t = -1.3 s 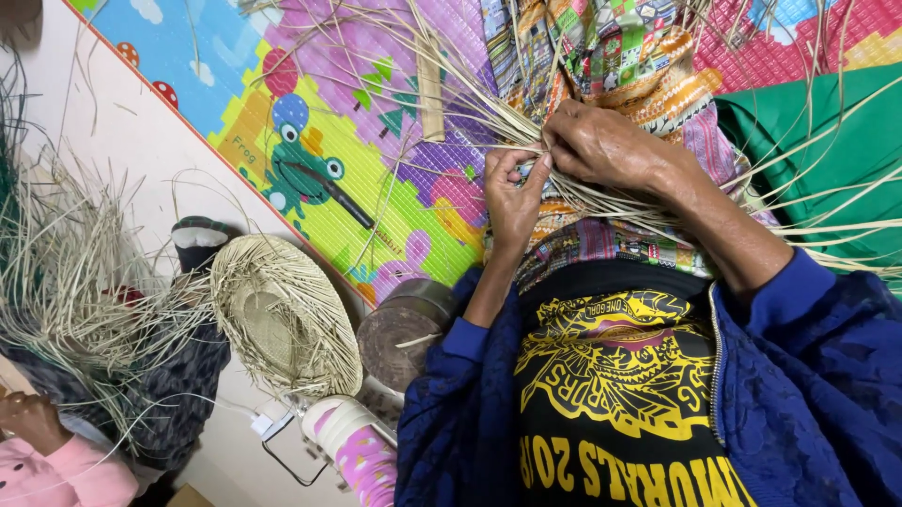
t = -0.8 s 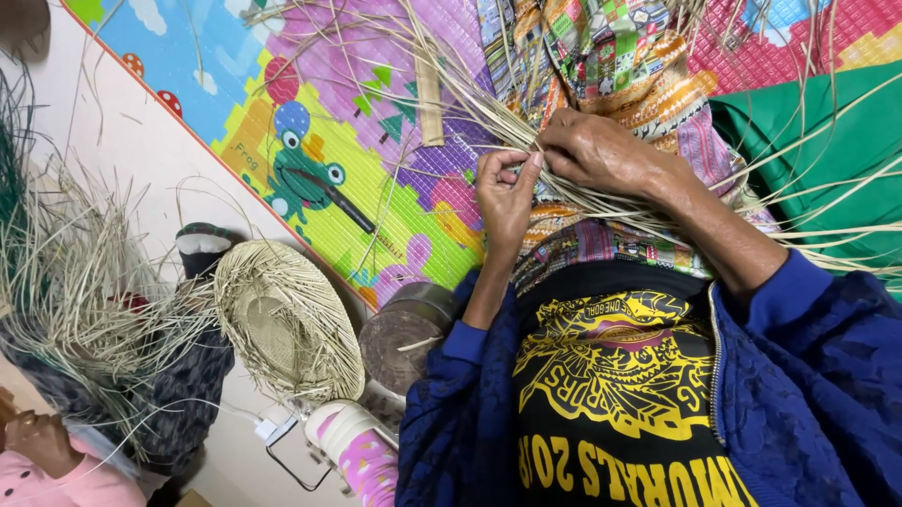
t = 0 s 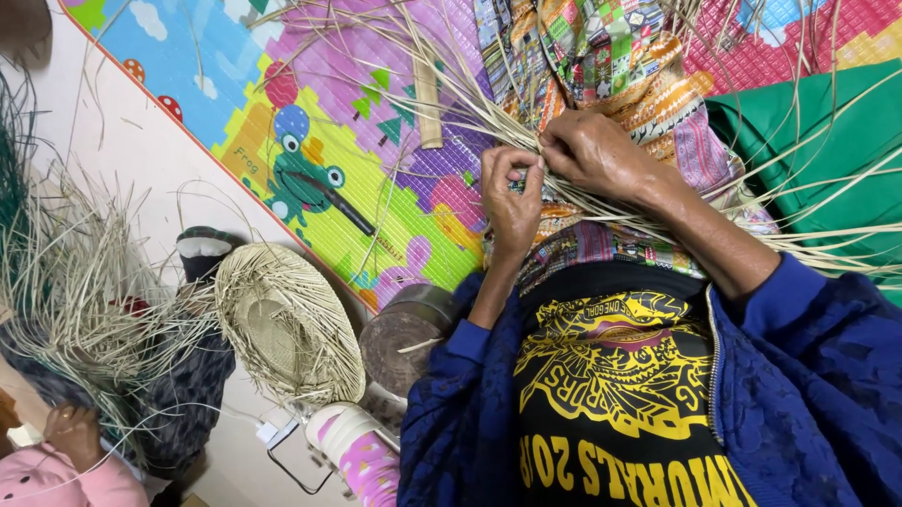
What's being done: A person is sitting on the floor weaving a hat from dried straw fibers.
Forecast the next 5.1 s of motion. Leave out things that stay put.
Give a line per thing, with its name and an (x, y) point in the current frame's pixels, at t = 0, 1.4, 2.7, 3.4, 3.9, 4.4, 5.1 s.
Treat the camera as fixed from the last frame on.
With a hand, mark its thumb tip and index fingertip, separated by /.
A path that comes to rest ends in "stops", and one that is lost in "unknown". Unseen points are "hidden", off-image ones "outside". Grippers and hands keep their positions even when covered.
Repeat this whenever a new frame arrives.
bundle of partly woven dried straw fibers: (541, 152) (534, 162) (537, 176) (537, 154) stops
left hand: (539, 159)/(531, 154) (286, 243)/(281, 238) (525, 187)/(525, 193) (529, 162)/(528, 168) (530, 173)/(534, 176) (526, 173)/(529, 172) (533, 178)/(534, 179)
right hand: (547, 150)/(554, 154) (544, 158)/(542, 159) (546, 175)/(541, 163) (548, 151)/(547, 143) stops

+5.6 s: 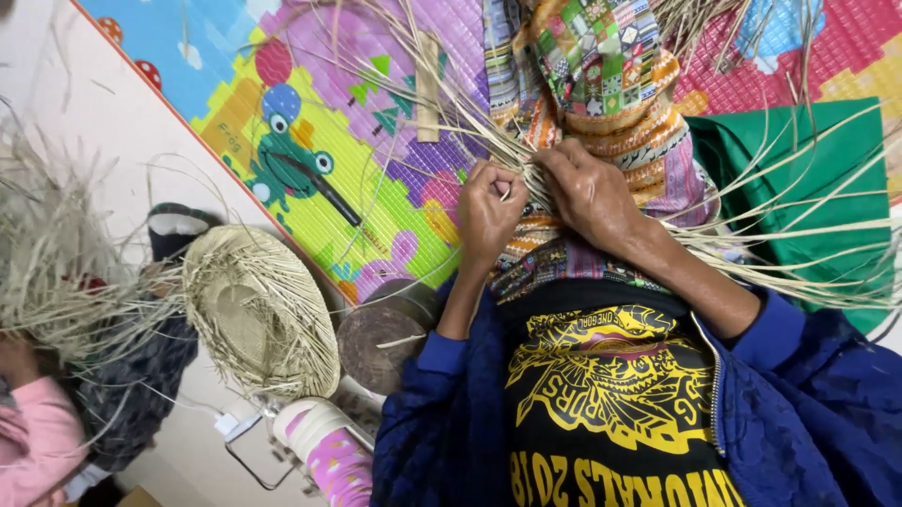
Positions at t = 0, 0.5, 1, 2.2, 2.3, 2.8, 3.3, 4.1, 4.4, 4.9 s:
left hand: (515, 184)/(515, 186) (532, 192)/(523, 188) (524, 184)/(529, 175) (535, 183)/(537, 180) (536, 183)/(539, 180) (527, 186)/(521, 187) (529, 189)/(529, 187) (534, 179)/(531, 183) stops
right hand: (549, 172)/(535, 156) (526, 175)/(514, 160) (533, 189)/(537, 183) (547, 189)/(550, 189) (543, 182)/(551, 186) (540, 164)/(543, 148) (535, 173)/(545, 169) (554, 188)/(560, 184) (563, 186)/(570, 185) (559, 176)/(561, 182)

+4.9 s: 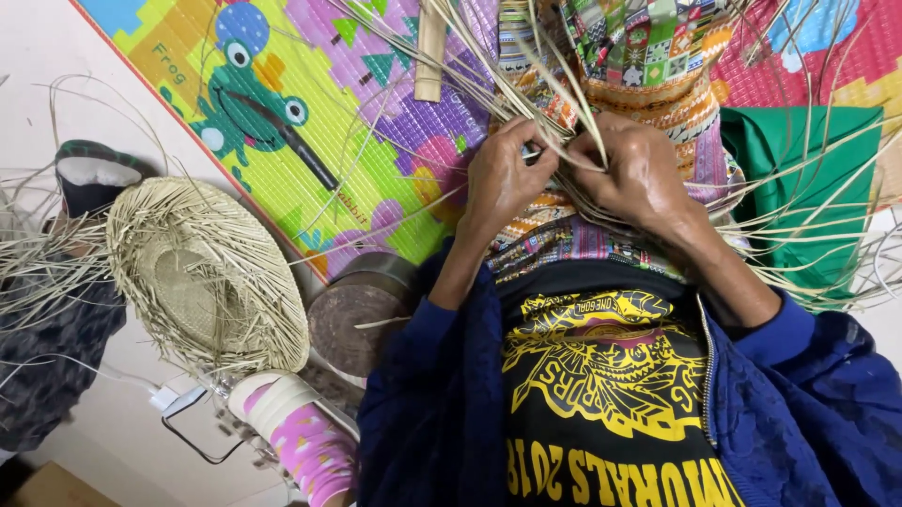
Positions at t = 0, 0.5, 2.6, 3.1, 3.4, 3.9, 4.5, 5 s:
left hand: (555, 150)/(549, 153) (546, 154)/(546, 136) (544, 130)/(531, 139) (543, 133)/(532, 139) (514, 91)/(510, 99) (404, 82)/(414, 87) (547, 145)/(547, 126) (504, 143)/(500, 139)
right hand: (578, 153)/(578, 160) (578, 157)/(590, 150) outside/(901, 17) (565, 159)/(568, 151) (569, 155)/(569, 155) stops

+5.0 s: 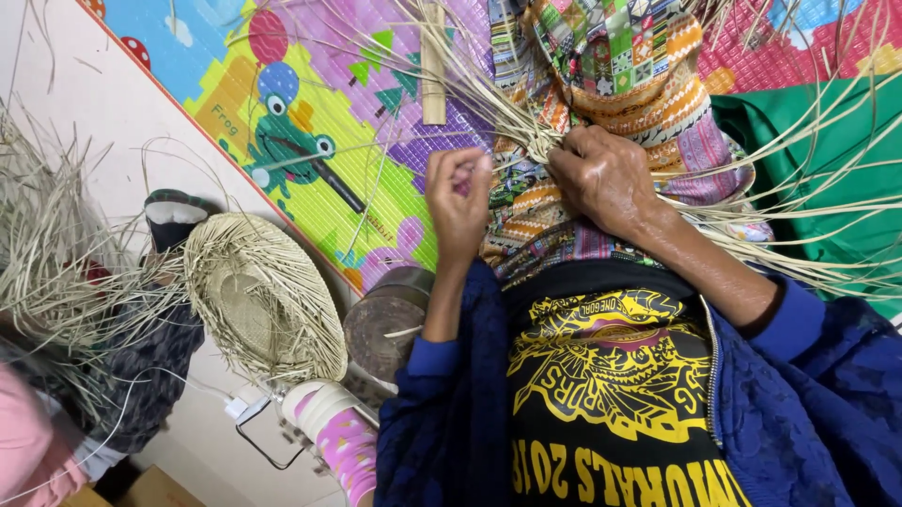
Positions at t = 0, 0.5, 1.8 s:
bundle of partly woven dried straw fibers: (543, 145) (535, 167) (538, 148)
left hand: (488, 161)/(485, 158) (483, 11)/(503, 16) (531, 154)/(532, 157)
right hand: (554, 157)/(558, 163) (556, 178)/(556, 177) (560, 156)/(557, 154)

